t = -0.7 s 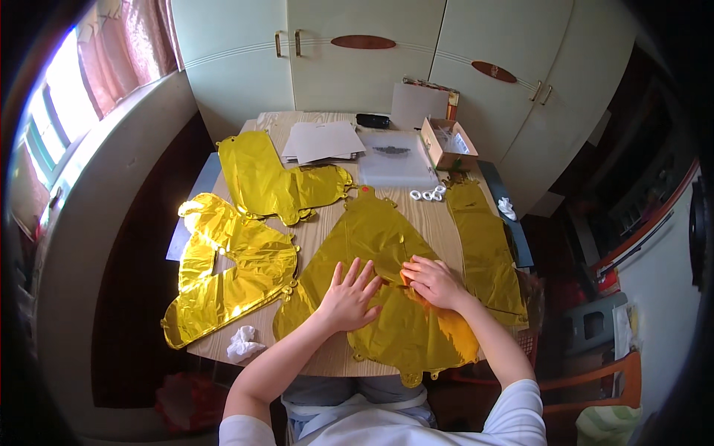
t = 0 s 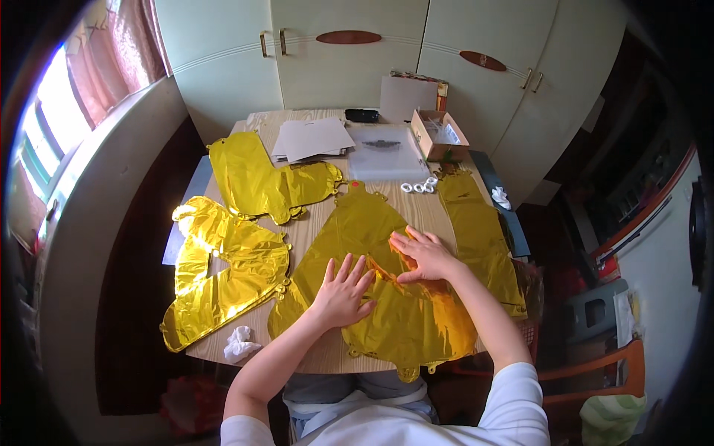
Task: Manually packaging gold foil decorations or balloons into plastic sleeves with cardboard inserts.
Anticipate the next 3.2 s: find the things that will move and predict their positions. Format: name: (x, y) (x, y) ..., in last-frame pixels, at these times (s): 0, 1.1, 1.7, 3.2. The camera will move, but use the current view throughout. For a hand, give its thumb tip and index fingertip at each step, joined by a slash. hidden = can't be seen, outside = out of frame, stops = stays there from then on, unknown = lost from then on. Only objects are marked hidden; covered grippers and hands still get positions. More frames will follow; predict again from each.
left hand: (373, 302)/(370, 269) (397, 274)/(398, 247) (395, 275)/(400, 245) unknown
right hand: (398, 284)/(392, 238) (399, 288)/(395, 234) (406, 364)/(401, 334) (432, 358)/(439, 349)

